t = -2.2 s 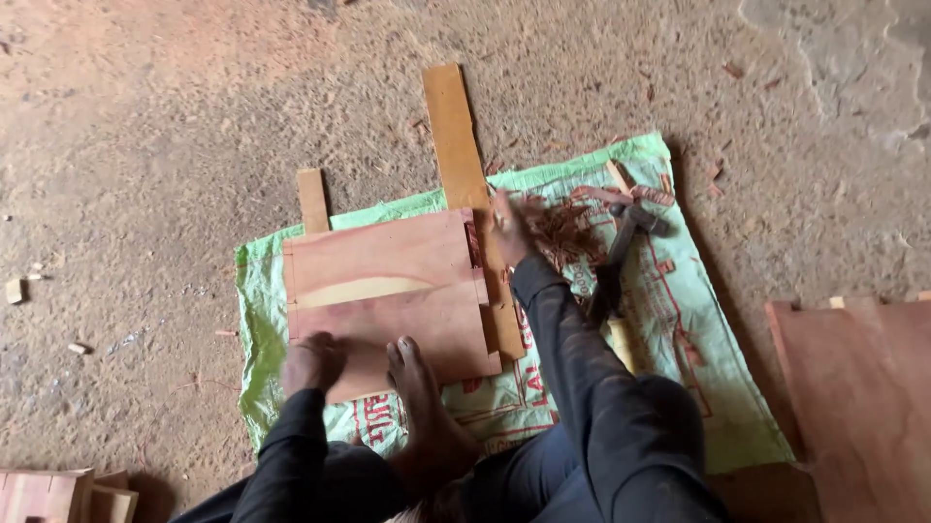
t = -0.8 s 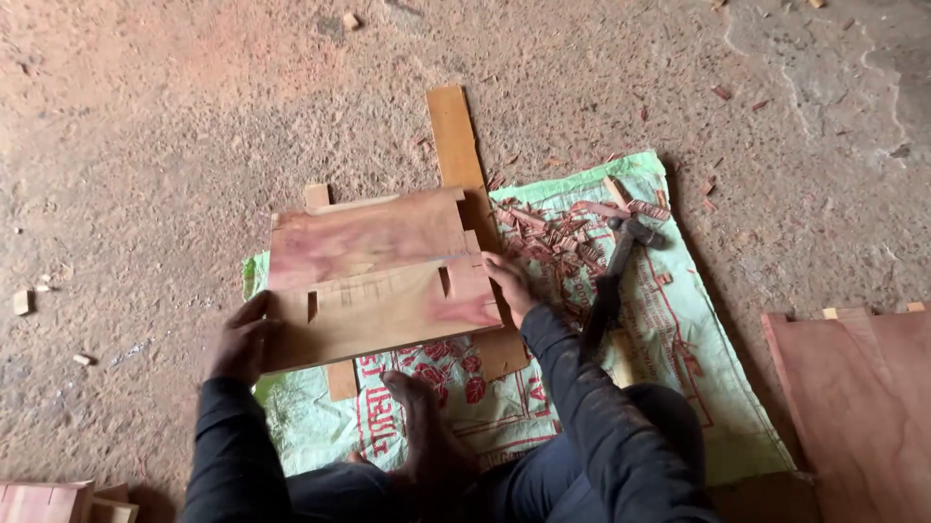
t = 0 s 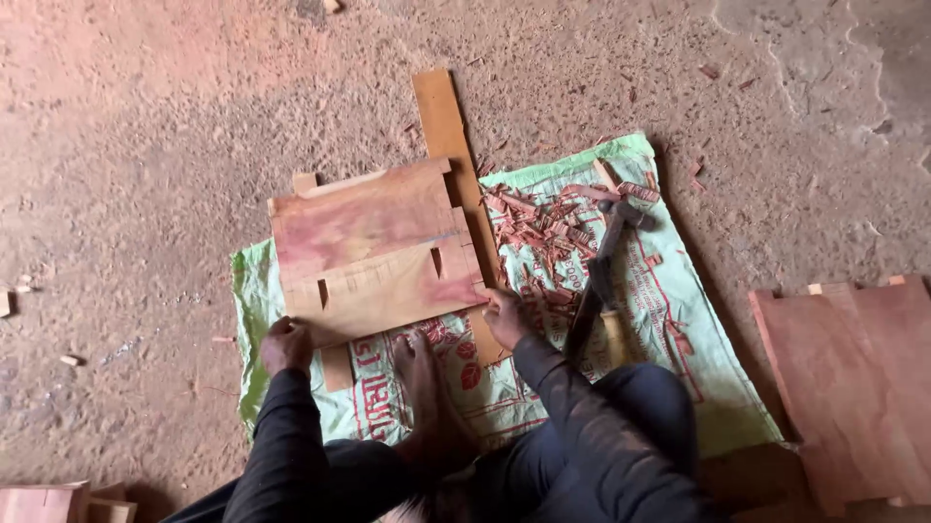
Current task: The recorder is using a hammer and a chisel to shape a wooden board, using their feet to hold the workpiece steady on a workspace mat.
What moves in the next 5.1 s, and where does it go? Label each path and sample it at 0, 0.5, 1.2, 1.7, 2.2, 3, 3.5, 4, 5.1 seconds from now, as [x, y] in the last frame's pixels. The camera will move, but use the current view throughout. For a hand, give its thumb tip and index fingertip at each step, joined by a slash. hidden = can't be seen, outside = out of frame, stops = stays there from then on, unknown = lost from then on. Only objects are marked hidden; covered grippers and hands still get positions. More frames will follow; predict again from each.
reddish notched wooden board with two slots: [375, 253] [353, 283] stops
chisel with pale wooden handle: [614, 331] [622, 311] [497, 349] [433, 272] [422, 273] [425, 274] [426, 289] [447, 272] [425, 294]
dark-handled hammer: [602, 266] [602, 266] [602, 266] [585, 298] [602, 313] [608, 281] [474, 290] [499, 294] [480, 305]
left hand: [300, 330]/[288, 321] [436, 336]/[448, 316] [502, 394]/[504, 354] [443, 261]/[431, 235] [442, 271]/[431, 272] [448, 271]/[440, 269] [455, 279]/[453, 257] [465, 274]/[446, 252] [476, 294]/[459, 276]
right hand: [487, 311]/[482, 291] [591, 314]/[604, 290] [524, 300]/[510, 294] [564, 309]/[589, 299] [582, 324]/[611, 309] [582, 310]/[595, 304] [505, 320]/[509, 293] [526, 339]/[528, 294] [562, 288]/[562, 274]

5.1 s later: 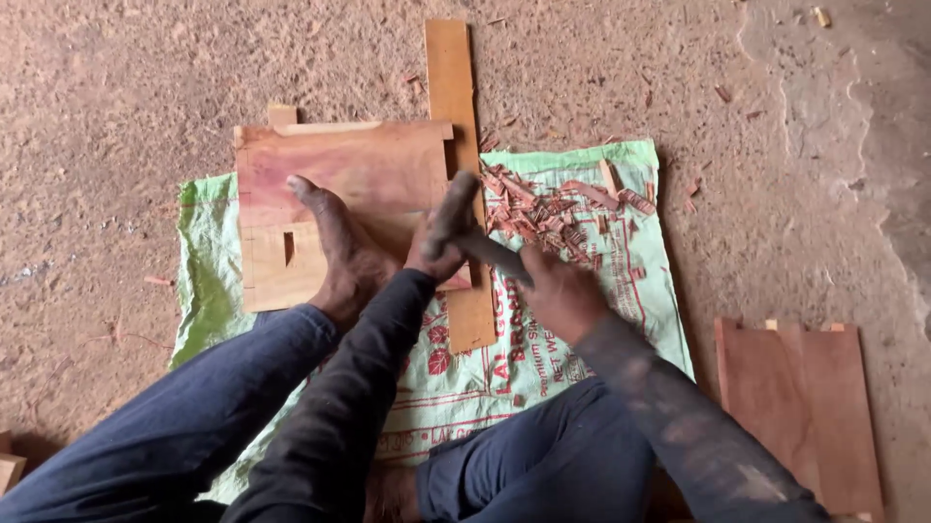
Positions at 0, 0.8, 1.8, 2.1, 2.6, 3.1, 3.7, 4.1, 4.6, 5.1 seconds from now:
chisel with pale wooden handle: [435, 232] [436, 228] [444, 169] [478, 178] [505, 211] [520, 207] [445, 223] [444, 197] [491, 207] [494, 219]
dark-handled hammer: [492, 253] [531, 313] [567, 315] [570, 308] [570, 305] [758, 312] [569, 322] [569, 313] stops
left hand: [486, 241]/[472, 220] [466, 234]/[457, 231] [474, 177]/[468, 169] [502, 188]/[495, 173] [521, 234]/[518, 218] [530, 224]/[528, 204] [475, 233]/[468, 227] [474, 205]/[465, 199] [525, 219]/[507, 211] [526, 231]/[506, 224]
right hand: [581, 249]/[585, 235] [505, 331]/[514, 320] [536, 330]/[545, 321] [538, 314]/[548, 308] [537, 319]/[547, 311] [694, 303]/[696, 299] [542, 338]/[550, 331] [543, 324]/[547, 315] [539, 329]/[551, 322] [539, 329]/[551, 322]

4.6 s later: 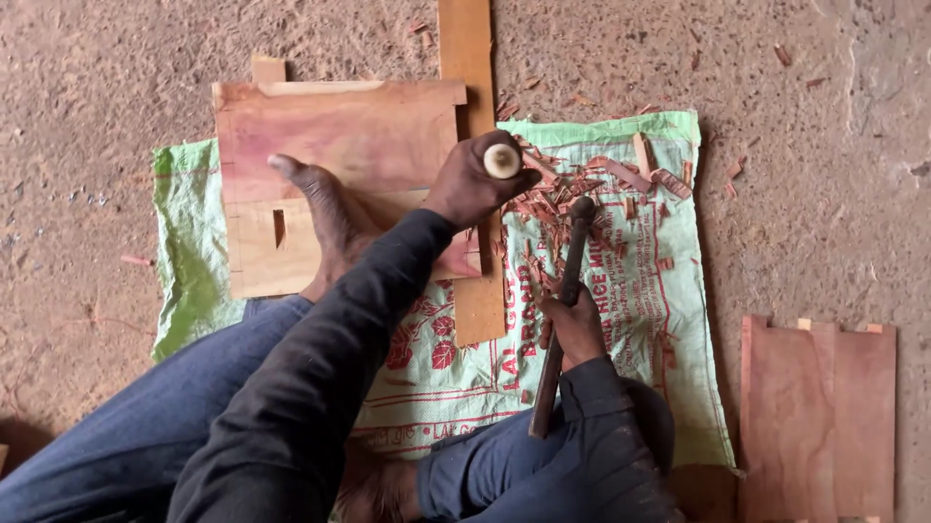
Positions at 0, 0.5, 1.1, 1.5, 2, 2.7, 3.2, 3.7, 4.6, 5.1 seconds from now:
chisel with pale wooden handle: [499, 163] [502, 176] [497, 164] [500, 169] [497, 166] [480, 165] [466, 161] [477, 152] [491, 186] [488, 180]
dark-handled hammer: [569, 288] [568, 286] [568, 288] [571, 283] [594, 207] [531, 217] [524, 211] [552, 306] stops
left hand: [538, 179]/[517, 167] [538, 194]/[515, 184] [531, 185]/[512, 174] [529, 188]/[510, 177] [524, 185]/[508, 175] [511, 184]/[503, 170] [493, 178]/[499, 149] [522, 164]/[500, 163] [523, 202]/[504, 195] [515, 197]/[498, 191]
right hand: [540, 298]/[553, 290] [540, 298]/[553, 290] [541, 302]/[553, 292] [539, 297]/[551, 287] [560, 255]/[584, 234] [611, 236]/[616, 219] [545, 244]/[555, 225] [523, 323]/[535, 311] stops

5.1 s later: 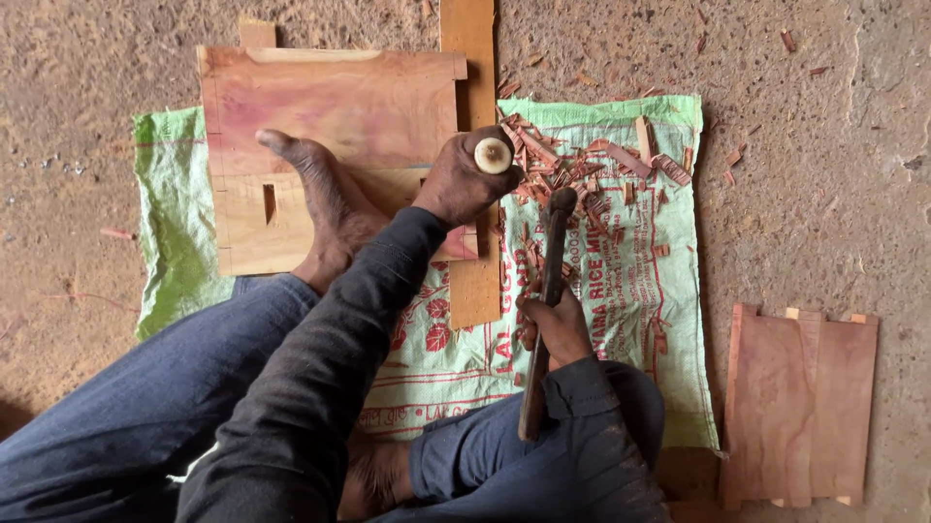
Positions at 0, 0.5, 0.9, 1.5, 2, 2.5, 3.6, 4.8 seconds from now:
chisel with pale wooden handle: [492, 157] [499, 165] [496, 164] [495, 140] [494, 156] [489, 158] [499, 161] [498, 137]
dark-handled hammer: [551, 285] [565, 216] [808, 278] [556, 291] [553, 292] [564, 282] [568, 202] [562, 273]
left hand: [520, 177]/[502, 169] [521, 187]/[509, 172] [521, 181]/[507, 170] [530, 157]/[508, 154] [526, 173]/[505, 169] [520, 175]/[500, 167] [521, 189]/[514, 165] [524, 156]/[507, 147]
right hand: [523, 303]/[534, 290] [553, 261]/[581, 235] [610, 253]/[635, 227] [528, 307]/[540, 289] [525, 303]/[537, 295] [530, 298]/[546, 284] [572, 259]/[596, 240] [530, 286]/[541, 274]

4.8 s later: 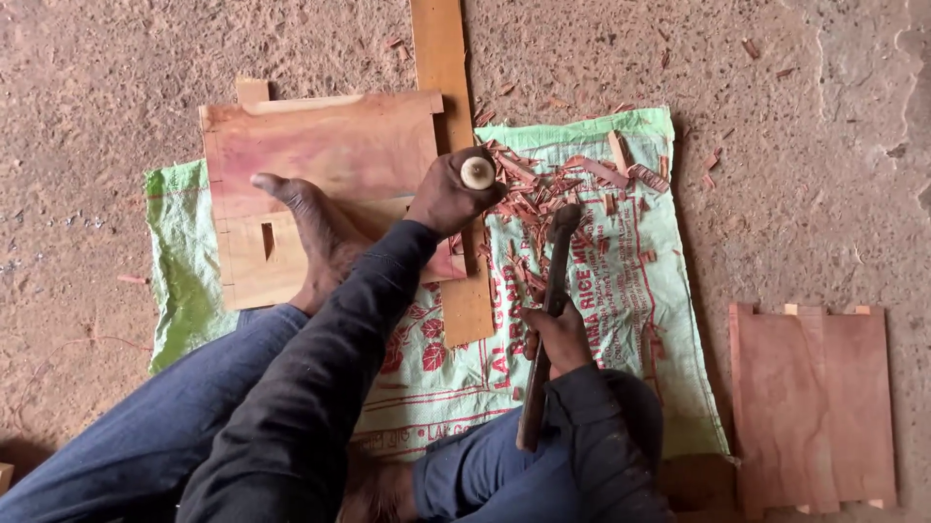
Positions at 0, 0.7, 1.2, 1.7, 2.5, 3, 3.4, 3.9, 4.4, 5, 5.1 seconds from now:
chisel with pale wooden handle: [477, 174] [456, 176] [465, 175] [446, 135] [467, 186] [450, 206] [455, 133] [423, 111] [472, 190] [470, 196] [472, 201]
dark-handled hammer: [554, 298] [530, 221] [550, 221] [551, 294] [569, 271] [510, 238] [556, 297] [558, 304] [553, 296] stops
left hand: [503, 189]/[486, 183] [490, 190]/[485, 182] [486, 198]/[480, 188] [473, 142]/[464, 144] [494, 200]/[483, 191] [478, 199]/[475, 179] [487, 139]/[471, 135] [450, 79]/[436, 92] [510, 198]/[489, 196] [507, 211]/[486, 208] [508, 213]/[487, 211]
right hand: [524, 312]/[535, 301] [556, 266]/[572, 234] [543, 247]/[552, 219] [522, 316]/[532, 304] [542, 293]/[556, 271] [533, 284]/[543, 251] [529, 317]/[540, 304] [532, 308]/[537, 292] [527, 306]/[537, 301] stops

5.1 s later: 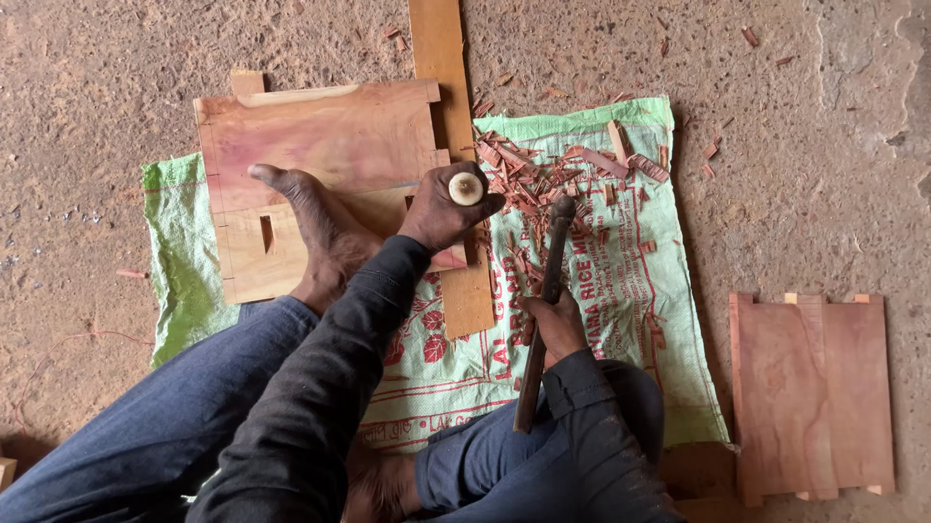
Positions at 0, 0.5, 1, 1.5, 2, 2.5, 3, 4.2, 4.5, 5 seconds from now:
reddish notched wooden board with two slots: [332, 189] [332, 189] [332, 189] [332, 189] [332, 189] [332, 189] [332, 189] [314, 157] [326, 164] [167, 208]
chisel with pale wooden handle: [465, 189] [460, 207] [510, 146] [544, 149] [493, 149] [470, 143] [672, 231] [659, 302] [640, 354] [640, 354]
dark-handled hammer: [551, 286] [794, 242] [576, 295] [589, 281] [572, 267] [524, 196] [639, 245] [596, 271] [600, 296] [600, 296]
left hand: [502, 201]/[481, 199] [489, 211]/[477, 205] [480, 122]/[473, 125] [523, 166]/[497, 165] [508, 169]/[489, 168] [486, 173]/[482, 161] [448, 118]/[436, 126] [258, 259]/[207, 243] [257, 280]/[238, 271] [284, 292]/[201, 256]
right hand: [522, 298]/[535, 291] [581, 258]/[600, 241] [532, 300]/[542, 279] [541, 294]/[550, 282] [533, 296]/[547, 279] [533, 254]/[549, 223] [547, 253]/[566, 236] [546, 230]/[567, 216] [443, 233]/[458, 210] [305, 356]/[298, 305]

